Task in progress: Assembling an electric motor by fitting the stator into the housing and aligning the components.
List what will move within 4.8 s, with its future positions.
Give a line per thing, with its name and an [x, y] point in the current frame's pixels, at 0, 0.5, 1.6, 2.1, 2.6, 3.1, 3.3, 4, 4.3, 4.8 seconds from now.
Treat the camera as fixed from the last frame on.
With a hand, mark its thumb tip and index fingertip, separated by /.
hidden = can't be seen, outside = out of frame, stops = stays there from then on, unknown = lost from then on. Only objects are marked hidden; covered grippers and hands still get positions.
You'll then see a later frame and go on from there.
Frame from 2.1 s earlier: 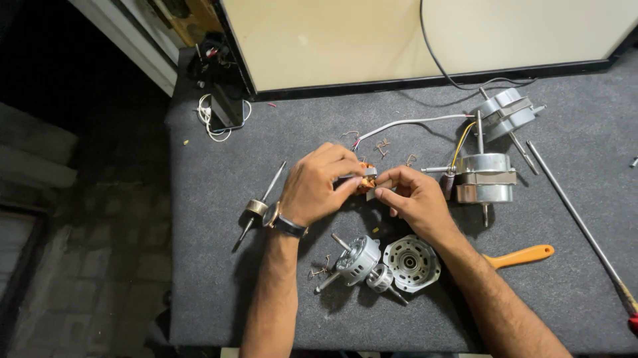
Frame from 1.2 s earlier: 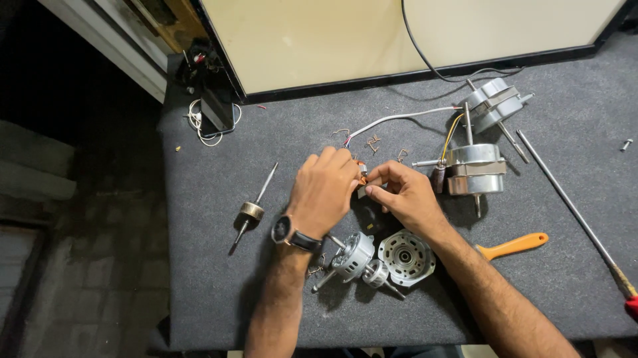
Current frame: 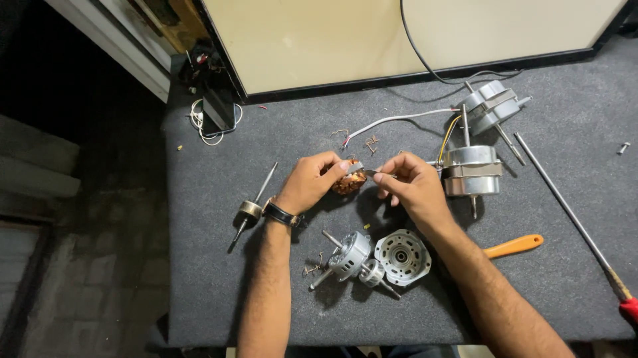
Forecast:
copper-wound stator: [349, 178] [357, 152] [371, 162] [371, 163] [366, 162] [365, 162] [363, 163] [361, 163] [359, 161] [357, 159]
small flat metal blade: [371, 172] [383, 158] hidden hidden [398, 159] [397, 151] [396, 157] [384, 167] [383, 163] [389, 171]
tiny yellow insulating sleeve: hidden hidden hidden hidden hidden [388, 149] [388, 156] [376, 169] [375, 166] hidden
left hand: [347, 163]/[346, 173] [351, 156]/[350, 162] [368, 167]/[365, 174] [369, 168]/[366, 174] [365, 164]/[360, 172] [361, 162]/[359, 169] [359, 166]/[356, 173] [354, 167]/[351, 175] [352, 160]/[350, 169] [350, 155]/[351, 166]
right hand: [373, 180]/[380, 174] [385, 165]/[383, 164] [384, 162]/[384, 183] [388, 161]/[390, 181] [400, 156]/[398, 173] [398, 154]/[395, 159] [399, 152]/[395, 167] [382, 168]/[386, 159] [381, 167]/[382, 162] [377, 176]/[381, 169]

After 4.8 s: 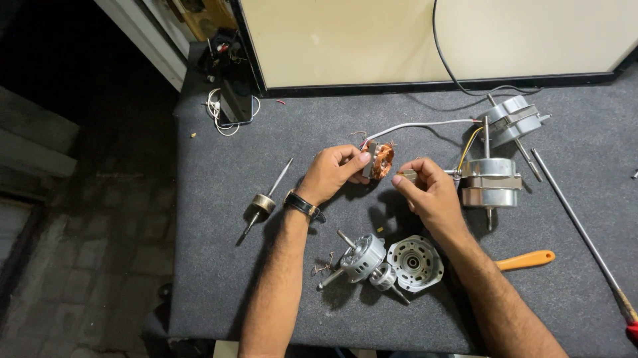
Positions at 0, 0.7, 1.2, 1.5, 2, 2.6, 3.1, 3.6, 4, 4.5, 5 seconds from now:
copper-wound stator: [377, 161] [377, 160] [376, 158] [377, 158] [372, 160] [369, 181] stops
small flat metal blade: [408, 176] [405, 173] [398, 184] [398, 182] [414, 163] [404, 166] [392, 173] stops
left hand: [370, 156]/[369, 167] [370, 156]/[369, 166] [371, 156]/[368, 165] [373, 165]/[365, 165] [360, 173]/[367, 154] [372, 171]/[376, 160] [374, 169]/[375, 161] stops
right hand: [395, 180]/[399, 173] [400, 176]/[400, 172] [390, 188]/[394, 182] [388, 189]/[389, 177] [411, 170]/[418, 160] [405, 169]/[409, 165] [395, 175]/[395, 170] stops

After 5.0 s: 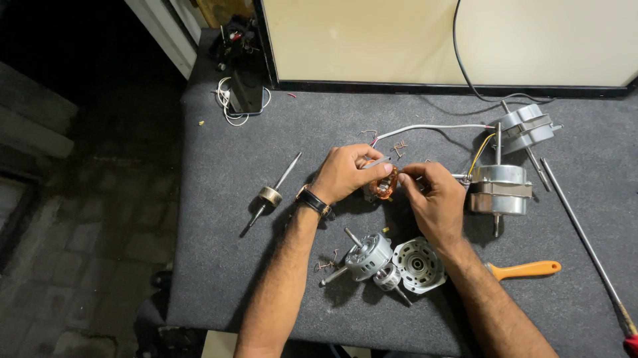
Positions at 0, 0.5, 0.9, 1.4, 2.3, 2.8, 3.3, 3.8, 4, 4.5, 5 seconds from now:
copper-wound stator: [381, 180] [381, 181] [381, 182] [379, 178] [374, 183] [374, 185] [368, 189] [367, 179] stops
small flat metal blade: [399, 173] [400, 174] [402, 175] [403, 177] [414, 168] [412, 169] [411, 168] [411, 169] [407, 172] [407, 175] [409, 181]
left hand: [390, 169]/[384, 164] [394, 175]/[386, 166] [396, 170]/[387, 165] [389, 160]/[386, 161] [383, 179]/[372, 165] [385, 169]/[365, 168] [377, 163]/[358, 169] [376, 146]/[367, 157] [387, 155]/[382, 156] [372, 151]/[371, 153] [370, 150]/[369, 152]
right hand: [402, 176]/[404, 172] [398, 176]/[402, 177] [396, 180]/[399, 177] [406, 175]/[410, 175] [411, 174]/[404, 159] [409, 178]/[404, 156] [409, 172]/[407, 170] [408, 171]/[408, 170] [405, 175]/[406, 175] [402, 179]/[402, 167] [396, 185]/[402, 173]

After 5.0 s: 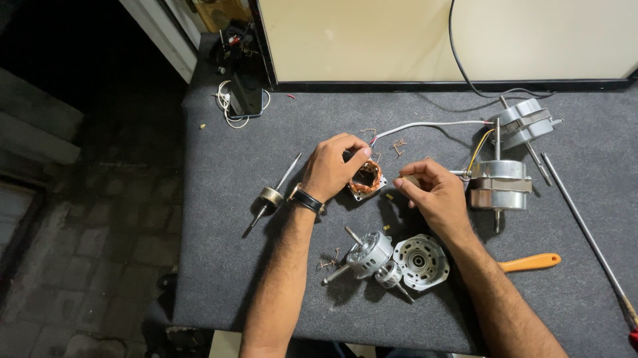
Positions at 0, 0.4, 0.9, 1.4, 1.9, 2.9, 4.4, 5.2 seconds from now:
copper-wound stator: [365, 177] [365, 178] [364, 178] [365, 178] [367, 180] [387, 179] stops
small flat metal blade: [409, 179] [410, 179] [413, 179] [413, 169] [402, 171] stops
left hand: [369, 148]/[368, 151] [374, 146]/[374, 151] [353, 133]/[356, 141] [361, 163]/[356, 158] [361, 175]/[366, 161] [385, 160]/[392, 152] [385, 154]/[391, 152] [390, 156]/[396, 155]
right hand: [395, 182]/[402, 171] [412, 167]/[402, 166] [403, 178]/[409, 169] [412, 178]/[413, 150] [407, 170]/[406, 165] [408, 169]/[405, 167] [405, 168]/[404, 166] [401, 169]/[401, 164]

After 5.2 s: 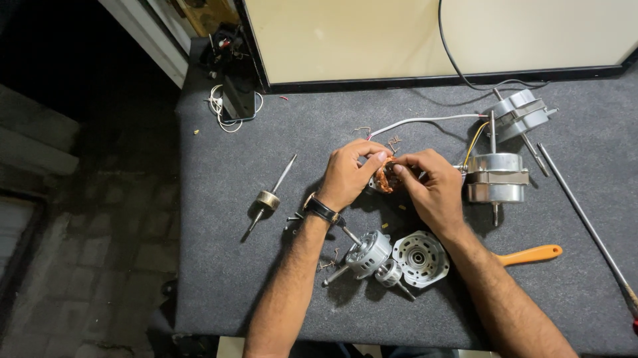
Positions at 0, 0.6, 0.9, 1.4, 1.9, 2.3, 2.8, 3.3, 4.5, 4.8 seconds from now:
copper-wound stator: [386, 175] [377, 171] [376, 172] [375, 171] [377, 171] [377, 163] [353, 148] [345, 131] [363, 136] [352, 134]
left hand: [384, 154]/[390, 153] [367, 153]/[380, 150] [371, 164]/[368, 155] [358, 143]/[352, 149] [374, 168]/[362, 156] [374, 152]/[376, 143] [356, 136]/[365, 140] [349, 143]/[348, 136] [349, 143]/[352, 156] [355, 138]/[359, 141]
right hand: [395, 166]/[395, 162] [404, 165]/[404, 162] [397, 170]/[397, 165] [397, 169]/[397, 165] [409, 162]/[409, 160] [414, 160]/[414, 156] [407, 163]/[409, 159] [405, 164]/[406, 161] stops

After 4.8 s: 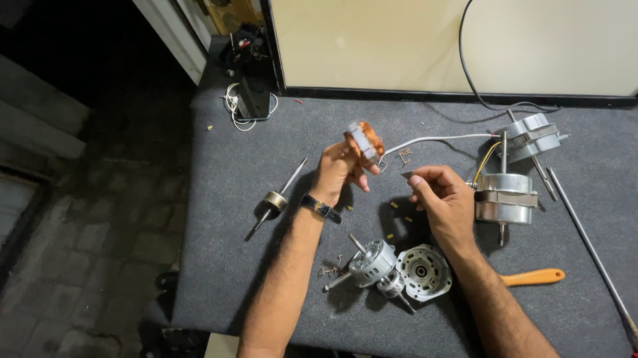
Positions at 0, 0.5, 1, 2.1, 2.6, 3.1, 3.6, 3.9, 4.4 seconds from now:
copper-wound stator: [365, 142] [349, 140] [368, 158] [384, 175] [386, 178] [372, 173] [328, 184] [324, 182] [317, 178]
small flat metal blade: [407, 175] [405, 175] [398, 181] [405, 178] [408, 175] [400, 185] [395, 212] [398, 223] [398, 223]
open metal motor housing cover: [424, 272] [424, 272] [424, 272] [424, 272] [424, 272] [424, 272] [424, 272] [406, 268] [440, 264]
left hand: [369, 146]/[372, 150] [345, 148]/[346, 136] [360, 154]/[360, 140] [378, 168]/[397, 155] [380, 167]/[400, 157] [370, 169]/[373, 160] [328, 181]/[318, 170] [324, 180]/[316, 169] [302, 177]/[307, 173]
right hand: [413, 178]/[413, 174] [411, 177]/[413, 174] [407, 183]/[408, 179] [407, 180]/[407, 178] [412, 177]/[416, 178] [402, 185]/[408, 183] [403, 218]/[403, 207] [409, 283]/[422, 254] [453, 256]/[468, 248]

